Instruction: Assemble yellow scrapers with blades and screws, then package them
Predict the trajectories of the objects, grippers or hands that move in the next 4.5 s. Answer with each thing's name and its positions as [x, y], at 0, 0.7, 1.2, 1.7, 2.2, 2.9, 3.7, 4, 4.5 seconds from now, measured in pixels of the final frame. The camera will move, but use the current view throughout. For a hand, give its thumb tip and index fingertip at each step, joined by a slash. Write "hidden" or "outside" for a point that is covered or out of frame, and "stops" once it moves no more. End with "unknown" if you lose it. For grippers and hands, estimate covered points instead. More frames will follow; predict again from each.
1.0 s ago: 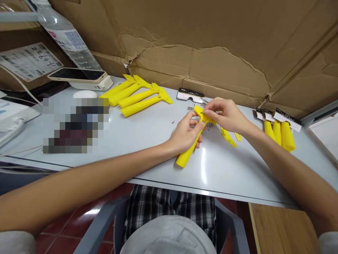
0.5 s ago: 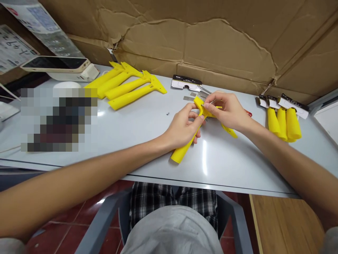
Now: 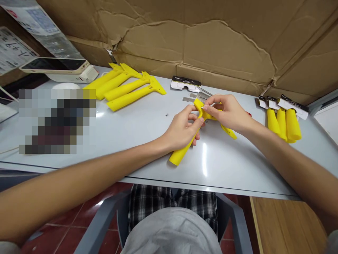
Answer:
yellow scraper: [187, 140] [188, 141] [188, 142] [188, 139] [192, 133] [191, 132] [192, 132] [193, 130] [186, 141]
red-handled screwdriver: [206, 93] [206, 93] [206, 93] [206, 93] [228, 105] [227, 106] [226, 104] [227, 104] [258, 94]
left hand: [203, 119]/[203, 113] [203, 119]/[203, 113] [204, 120]/[203, 113] [203, 118]/[203, 112] [203, 116]/[203, 110] [200, 115]/[198, 110] [202, 116]/[198, 111] [201, 114]/[198, 110] [196, 125]/[193, 119]
right hand: [199, 107]/[204, 110] [197, 108]/[203, 110] [197, 106]/[204, 112] [202, 100]/[207, 108] [238, 102]/[240, 102] [235, 112]/[234, 110] [232, 111]/[233, 110] [233, 109]/[234, 109] [270, 101]/[264, 99]

